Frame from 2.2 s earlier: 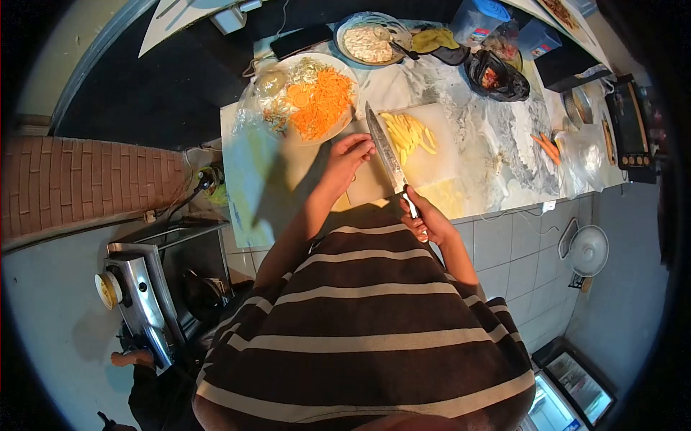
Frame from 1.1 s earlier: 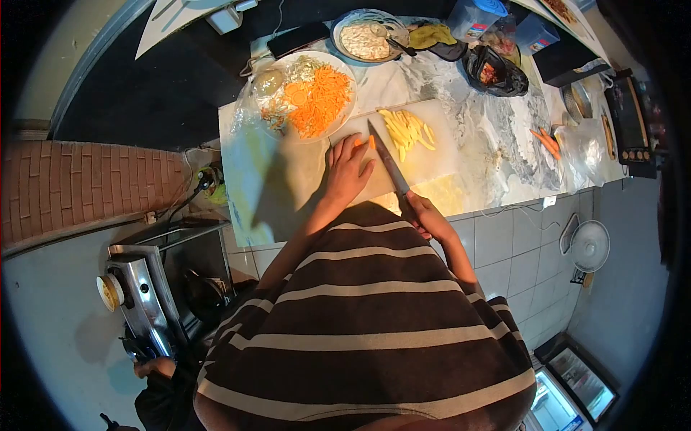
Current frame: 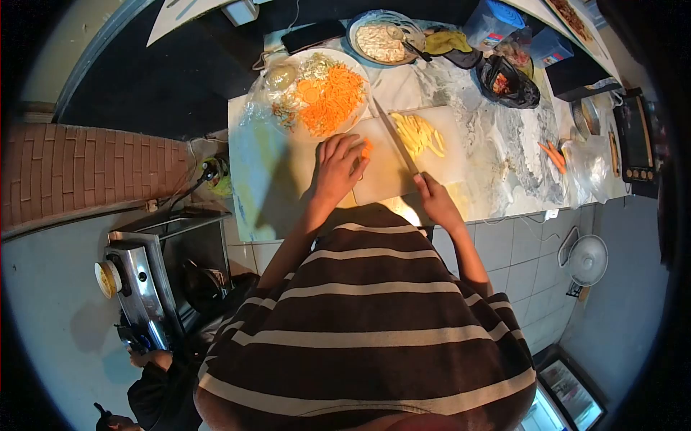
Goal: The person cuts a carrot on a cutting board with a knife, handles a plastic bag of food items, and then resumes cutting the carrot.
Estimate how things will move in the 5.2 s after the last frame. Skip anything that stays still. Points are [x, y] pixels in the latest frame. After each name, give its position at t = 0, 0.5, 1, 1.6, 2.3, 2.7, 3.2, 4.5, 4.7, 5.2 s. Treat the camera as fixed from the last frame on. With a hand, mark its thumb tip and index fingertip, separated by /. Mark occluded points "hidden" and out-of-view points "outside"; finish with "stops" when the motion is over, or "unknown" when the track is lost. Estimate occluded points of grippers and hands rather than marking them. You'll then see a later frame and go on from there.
kitchen knife with dark handle: [404, 152] [397, 167] [397, 165] [393, 168] [394, 167] [391, 167] [388, 165] [392, 172] [402, 167] [399, 164]
carrot slice: [367, 150] [376, 144] [377, 143] [377, 143] [376, 142] [377, 143] [373, 143] [370, 138] [383, 141] [383, 141]
left hand: [365, 158]/[364, 141] [377, 165]/[376, 146] [375, 165]/[376, 146] [376, 165]/[376, 145] [375, 165]/[377, 144] [375, 165]/[376, 145] [373, 164]/[371, 145] [373, 142]/[366, 137] [384, 146]/[378, 141] [382, 162]/[381, 143]
right hand: [419, 171]/[421, 175] [407, 191]/[412, 199] [414, 187]/[413, 198] [407, 190]/[411, 199] [409, 189]/[411, 199] [405, 185]/[409, 193] [407, 187]/[414, 196] [411, 188]/[407, 213] [417, 187]/[409, 209] [415, 183]/[412, 198]

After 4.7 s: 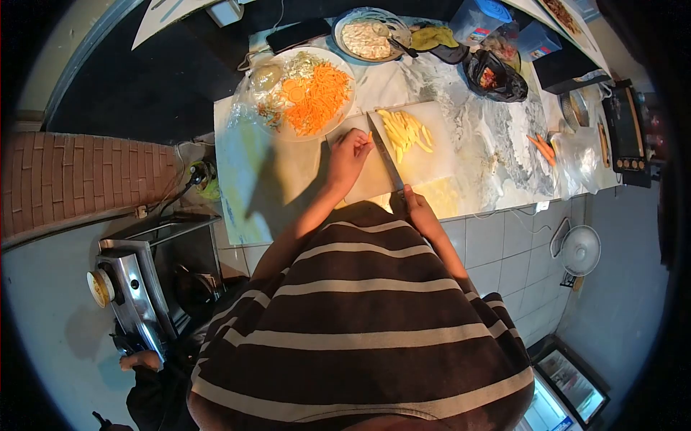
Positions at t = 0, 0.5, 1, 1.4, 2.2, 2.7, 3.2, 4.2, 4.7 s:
left hand: [371, 143]/[365, 138] [369, 159]/[368, 140] stops
right hand: [406, 183]/[398, 205] [403, 180]/[401, 194] [402, 181]/[399, 185] [400, 183]/[398, 189] stops

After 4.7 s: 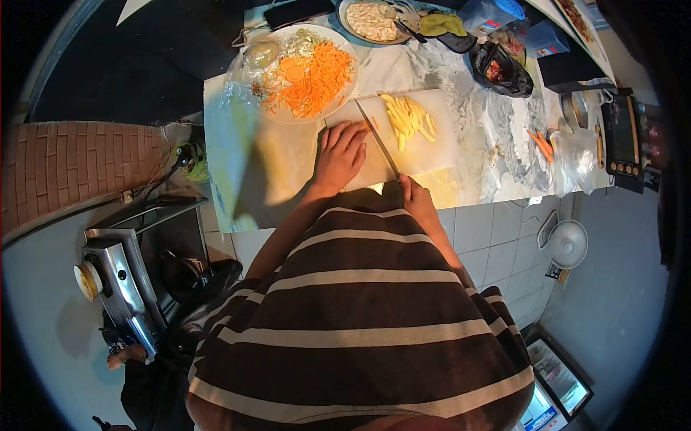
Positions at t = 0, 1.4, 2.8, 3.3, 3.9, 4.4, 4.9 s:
right hand: [402, 175]/[399, 179] [406, 174]/[404, 181] [404, 167]/[404, 176] [396, 173]/[404, 181] [408, 173]/[405, 191] [409, 177]/[405, 196] [410, 173]/[405, 199]

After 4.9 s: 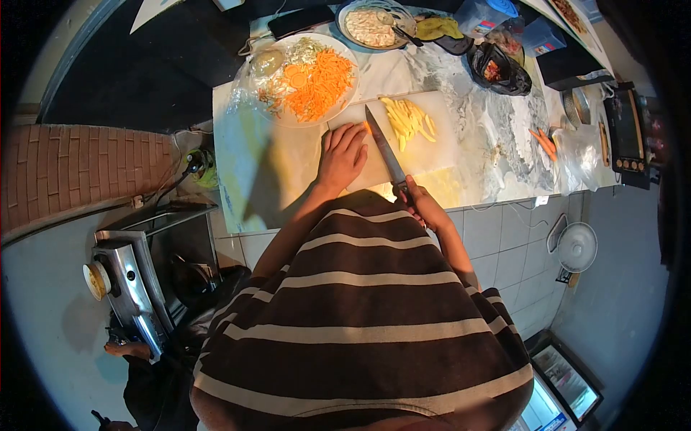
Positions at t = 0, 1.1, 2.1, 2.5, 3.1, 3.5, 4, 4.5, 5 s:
kitchen knife with dark handle: [390, 158] [367, 123] [395, 159] [394, 160] stops
carrot slice: hidden [354, 140] [365, 136] [369, 134] [360, 138] [360, 138] [364, 137] stops
left hand: [364, 145]/[365, 129] [319, 102]/[316, 85] [370, 145]/[375, 131] [369, 156]/[369, 138] stops
right hand: [410, 172]/[406, 198] [386, 132]/[386, 160] [412, 178]/[408, 197] [410, 180]/[409, 197] [406, 180]/[403, 188] stops

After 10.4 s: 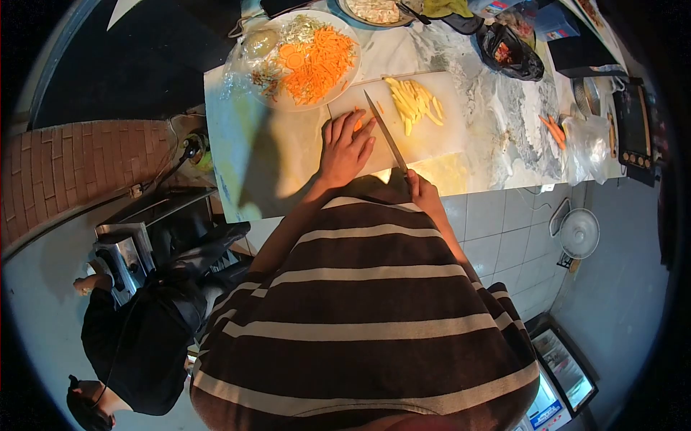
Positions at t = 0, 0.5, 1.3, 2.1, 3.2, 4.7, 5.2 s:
left hand: [372, 138]/[374, 119] [372, 138]/[375, 118] [372, 137]/[371, 113] [371, 137]/[373, 112] [366, 113]/[367, 105] [360, 131]/[367, 112] [364, 134]/[368, 111]
right hand: [407, 168]/[403, 170] [407, 168]/[403, 170] [413, 165]/[411, 170] [412, 159]/[409, 176] [421, 164]/[416, 195] [419, 167]/[417, 196] [416, 161]/[418, 189]

